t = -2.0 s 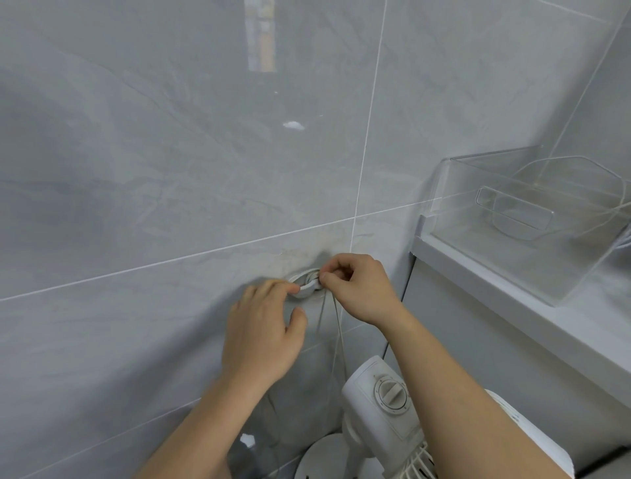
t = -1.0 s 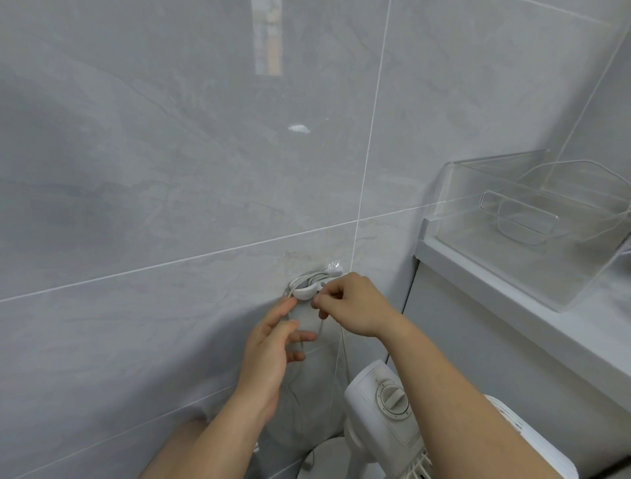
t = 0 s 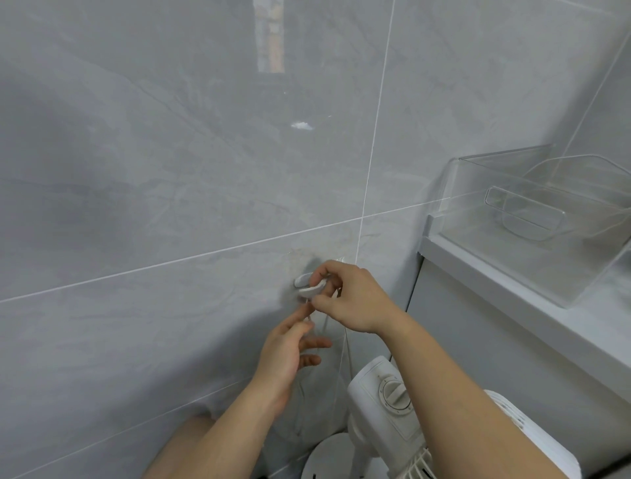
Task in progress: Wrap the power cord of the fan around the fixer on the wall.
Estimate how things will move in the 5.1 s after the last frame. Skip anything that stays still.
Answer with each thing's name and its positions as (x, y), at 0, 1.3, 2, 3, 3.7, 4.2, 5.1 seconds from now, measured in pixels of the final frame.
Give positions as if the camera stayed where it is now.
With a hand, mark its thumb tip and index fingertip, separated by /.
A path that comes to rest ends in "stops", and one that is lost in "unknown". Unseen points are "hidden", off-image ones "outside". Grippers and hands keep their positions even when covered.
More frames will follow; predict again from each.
white fan power cord with plug: (317, 287) (340, 297) (340, 282) (340, 274) (330, 272) (313, 273) (321, 304)
left hand: (310, 322)/(318, 300) (339, 325)/(349, 314) (321, 341)/(332, 318) (333, 337)/(336, 326) (358, 333)/(365, 303) (302, 313)/(304, 298) (326, 330)/(326, 303)
right hand: (316, 299)/(314, 289) (343, 293)/(360, 315) (359, 259)/(359, 274) (359, 267)/(358, 277) (328, 271)/(334, 275) (334, 279)/(349, 296) (326, 335)/(324, 320)

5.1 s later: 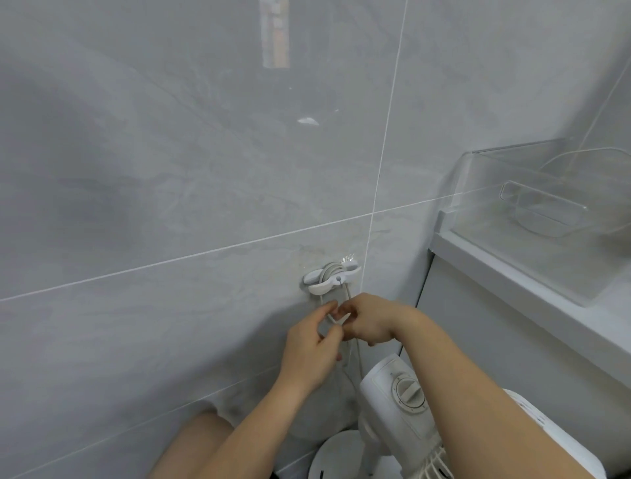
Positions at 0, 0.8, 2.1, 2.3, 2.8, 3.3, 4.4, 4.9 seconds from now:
white fan power cord with plug: (330, 301) (349, 292) (344, 271) (343, 270) (336, 269) (333, 271) (335, 293) (343, 289)
left hand: (335, 327)/(335, 300) (349, 321)/(349, 286) (366, 336)/(365, 311) (384, 337)/(379, 297) (330, 290)/(334, 286) (324, 298)/(323, 282) (336, 325)/(338, 300) (354, 335)/(357, 317)
right hand: (336, 333)/(333, 317) (356, 288)/(364, 301) (355, 256)/(355, 273) (350, 255)/(354, 275) (359, 258)/(349, 271) (354, 269)/(353, 274) (340, 326)/(338, 328) (349, 289)/(365, 314)

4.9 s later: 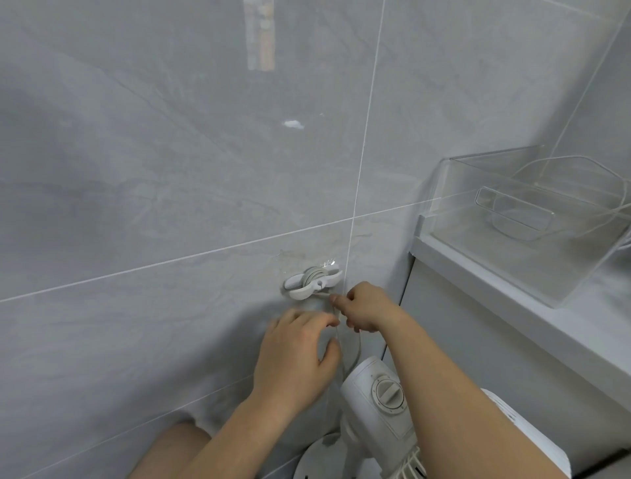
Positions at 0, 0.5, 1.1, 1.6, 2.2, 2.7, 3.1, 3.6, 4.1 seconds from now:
white fan power cord with plug: (324, 293) (333, 289) (332, 277) (325, 274) (315, 276) (312, 276) (306, 277) (320, 294) (323, 298)
left hand: (334, 340)/(338, 321) (328, 338)/(327, 321) (327, 334)/(321, 344) (331, 335)/(329, 334) (333, 316)/(332, 295) (299, 302)/(302, 292) (299, 317)/(298, 304) (320, 323)/(326, 317) (337, 323)/(331, 300)
right hand: (331, 293)/(347, 318) (348, 278)/(352, 295) (347, 262)/(350, 283) (335, 264)/(342, 277) (329, 271)/(318, 264) (339, 267)/(327, 265) (324, 319)/(329, 329) (322, 337)/(322, 338) (338, 309)/(345, 327)

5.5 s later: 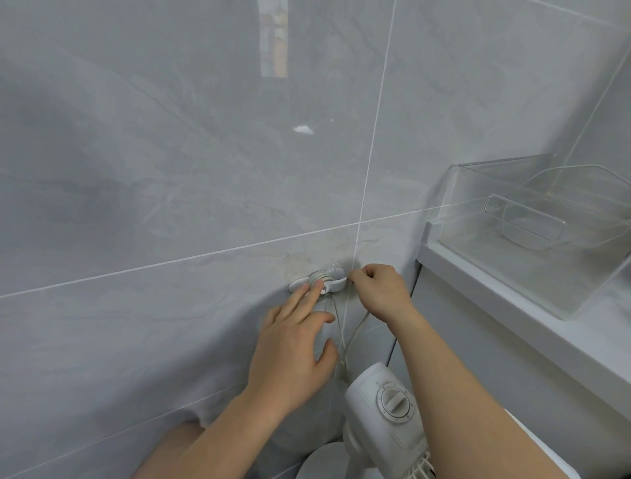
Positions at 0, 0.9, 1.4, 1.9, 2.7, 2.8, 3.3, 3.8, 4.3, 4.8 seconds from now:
white fan power cord with plug: (335, 282) (335, 280) (319, 279) (315, 281) (325, 299) (326, 301) (326, 298) (329, 288) (329, 286) (327, 281)
left hand: (330, 341)/(334, 326) (345, 314)/(346, 303) (298, 292)/(304, 295) (292, 299)/(301, 308) (328, 323)/(332, 304) (332, 321)/(336, 301) (336, 332)/(342, 309) (323, 315)/(329, 306) (314, 331)/(303, 285) (315, 337)/(302, 288)
right hand: (356, 274)/(366, 288) (341, 268)/(339, 288) (334, 286)/(333, 284) (331, 288)/(344, 303) (329, 341)/(334, 332) (332, 335)/(342, 331) (334, 310)/(351, 329) (346, 295)/(350, 311) (355, 288)/(362, 307) (354, 263)/(357, 281)

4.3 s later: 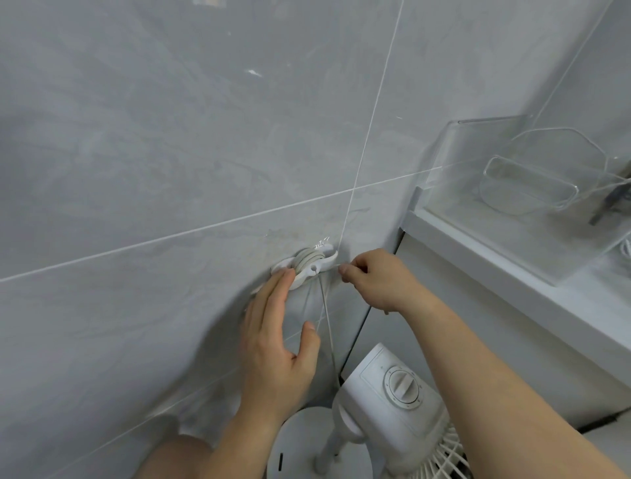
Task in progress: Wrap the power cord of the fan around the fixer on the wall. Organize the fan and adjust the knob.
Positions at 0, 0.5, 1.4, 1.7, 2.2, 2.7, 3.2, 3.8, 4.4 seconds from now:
white fan power cord with plug: (314, 265) (314, 260) (309, 260) (301, 263) (285, 267) (281, 271) (282, 284) (290, 286) (301, 261)
left hand: (308, 322)/(291, 268) (308, 329)/(288, 271) (345, 331)/(326, 279) (313, 304)/(309, 281) (261, 281)/(253, 271) (266, 290)/(259, 283) (279, 295)/(272, 292) (291, 305)/(286, 294) (309, 382)/(309, 351)
right hand: (342, 265)/(349, 284) (343, 237)/(346, 258) (324, 248)/(319, 264) (314, 255)/(308, 263) (307, 272)/(301, 268) (290, 282)/(286, 277) (290, 281)/(293, 280) (288, 280)/(292, 278) (314, 299)/(308, 291)

